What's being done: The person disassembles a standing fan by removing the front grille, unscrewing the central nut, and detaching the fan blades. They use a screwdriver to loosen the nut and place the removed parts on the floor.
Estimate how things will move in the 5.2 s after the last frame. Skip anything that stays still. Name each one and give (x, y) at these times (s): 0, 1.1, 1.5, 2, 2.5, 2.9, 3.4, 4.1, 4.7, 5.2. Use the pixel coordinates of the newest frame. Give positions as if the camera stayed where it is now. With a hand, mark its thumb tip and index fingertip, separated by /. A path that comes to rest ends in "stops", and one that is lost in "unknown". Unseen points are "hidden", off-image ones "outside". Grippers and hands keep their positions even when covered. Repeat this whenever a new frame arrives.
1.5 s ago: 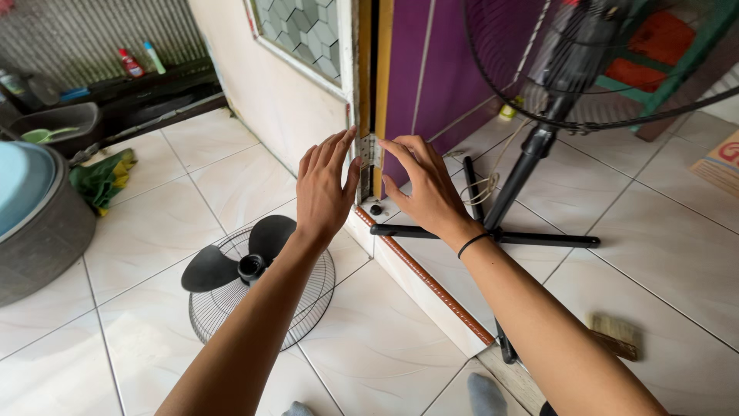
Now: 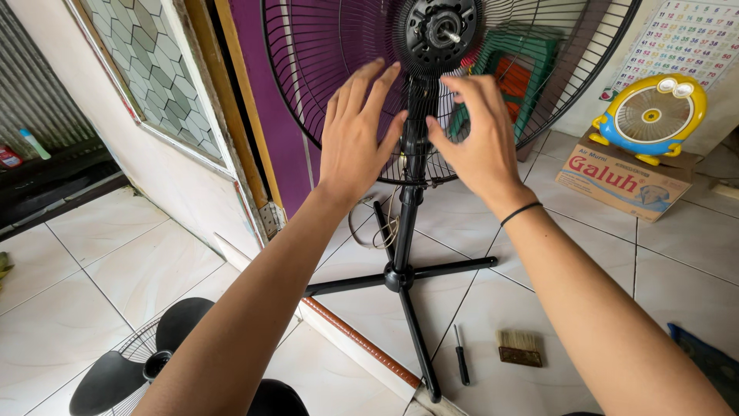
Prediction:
black plastic grille lock nut: (443, 27) (448, 40) (452, 40) (456, 41) (450, 37) (450, 37) (445, 33) (449, 41) stops
left hand: (402, 115)/(393, 64) (417, 71)/outside (419, 72)/(430, 1) (423, 76)/(426, 6) (420, 86)/(435, 5) (418, 82)/(440, 8) (416, 78)/(430, 4) (420, 82)/(430, 16) (414, 79)/(437, 11) (407, 83)/(435, 13)
right hand: (429, 123)/(446, 78) (427, 55)/(457, 22) (433, 57)/(456, 16) (437, 58)/(462, 17) (430, 56)/(460, 6) (428, 56)/(455, 12) (441, 63)/(446, 17) (433, 56)/(451, 12) (431, 54)/outside (427, 53)/(456, 19)

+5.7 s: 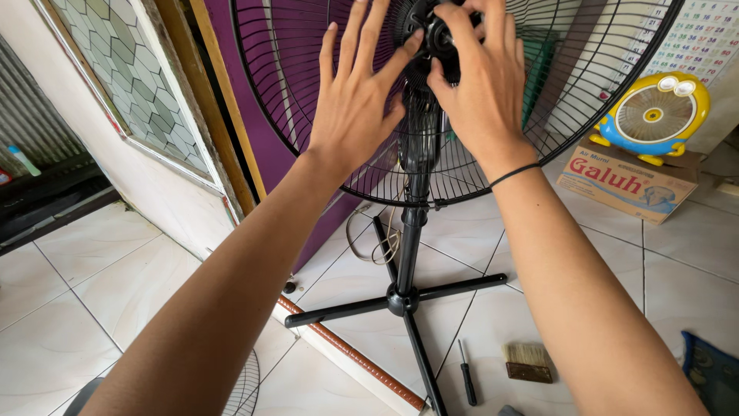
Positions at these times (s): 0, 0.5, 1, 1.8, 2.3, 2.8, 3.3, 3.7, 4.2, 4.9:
left hand: (394, 96)/(418, 33) (413, 84)/outside (416, 73)/outside (421, 78)/outside (415, 84)/(441, 1) (416, 78)/outside (417, 76)/outside (418, 76)/outside (424, 73)/outside (412, 77)/outside
right hand: (441, 70)/(447, 21) (429, 80)/(437, 29) (421, 76)/(460, 15) (425, 77)/(442, 25) (421, 67)/(456, 24) (420, 70)/(455, 22) (420, 68)/(454, 18) (423, 76)/(442, 19) (427, 75)/(440, 16) (418, 69)/(457, 22)

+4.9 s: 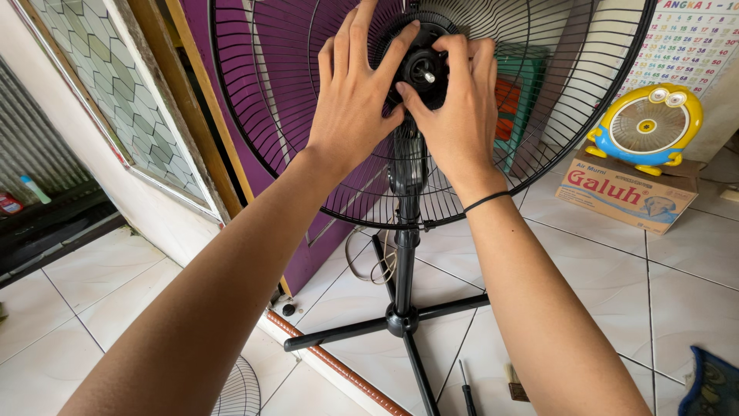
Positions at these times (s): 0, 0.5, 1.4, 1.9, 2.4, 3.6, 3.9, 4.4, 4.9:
right hand: (401, 89)/(435, 44) (404, 85)/(428, 40) (400, 91)/(439, 31) (399, 90)/(440, 29) (405, 89)/(436, 25) (401, 86)/(432, 41) (405, 91)/(420, 43) (402, 92)/(435, 55) (402, 89)/(426, 40)

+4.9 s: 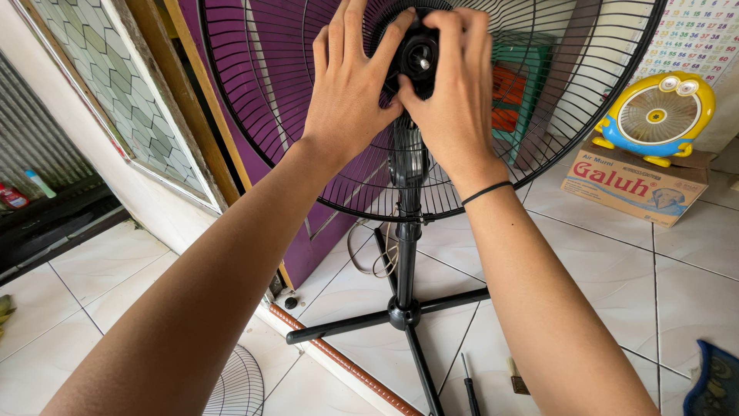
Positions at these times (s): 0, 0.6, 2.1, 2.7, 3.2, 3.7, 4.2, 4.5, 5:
right hand: (402, 79)/(426, 27) (415, 92)/(422, 42) (399, 83)/(437, 17) (401, 91)/(428, 24) (407, 90)/(417, 34) (410, 92)/(423, 32) (404, 87)/(422, 38) (402, 80)/(423, 26) (405, 81)/(419, 32)

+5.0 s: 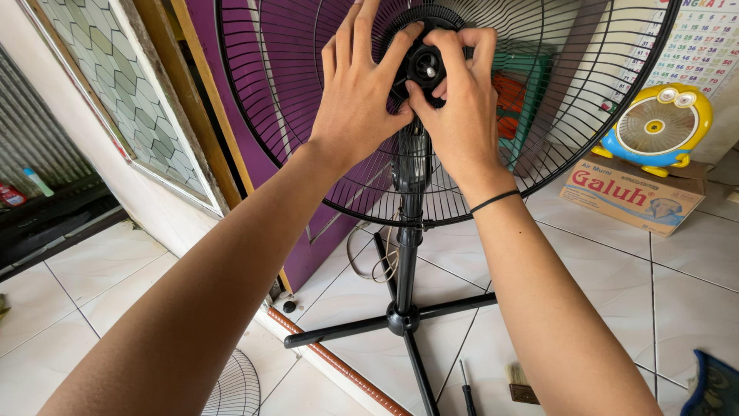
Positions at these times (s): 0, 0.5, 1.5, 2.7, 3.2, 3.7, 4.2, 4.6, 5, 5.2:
right hand: (410, 88)/(426, 40) (415, 84)/(441, 33) (421, 90)/(433, 37) (411, 79)/(444, 41) (415, 81)/(441, 42) (413, 82)/(439, 44) (414, 85)/(434, 44) (411, 86)/(435, 41) (412, 81)/(439, 45) (411, 86)/(428, 40)

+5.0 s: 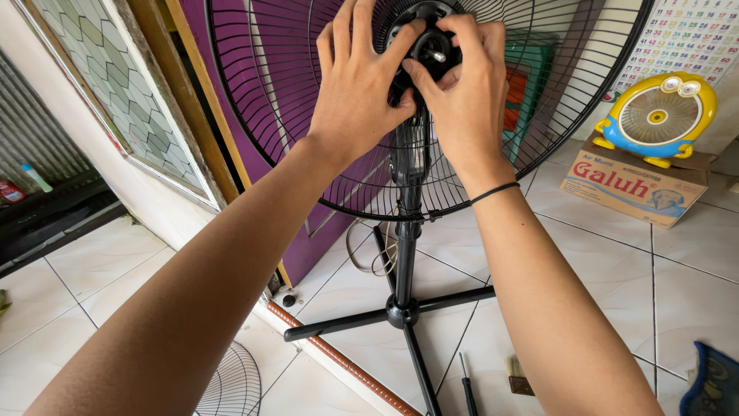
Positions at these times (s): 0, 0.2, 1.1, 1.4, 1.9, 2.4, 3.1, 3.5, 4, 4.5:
left hand: (407, 93)/(421, 26) (407, 92)/(416, 27) (404, 92)/(415, 26) (404, 97)/(418, 18) (406, 111)/(411, 12) (403, 114)/(407, 22) (401, 111)/(407, 21) (400, 115)/(401, 22) (399, 115)/(400, 23) (398, 116)/(400, 28)
right hand: (409, 71)/(437, 33) (409, 76)/(425, 26) (402, 73)/(435, 23) (407, 74)/(433, 22) (411, 74)/(430, 19) (412, 77)/(419, 31) (412, 74)/(430, 28) (404, 66)/(413, 21) (399, 66)/(411, 15) (399, 73)/(417, 19)

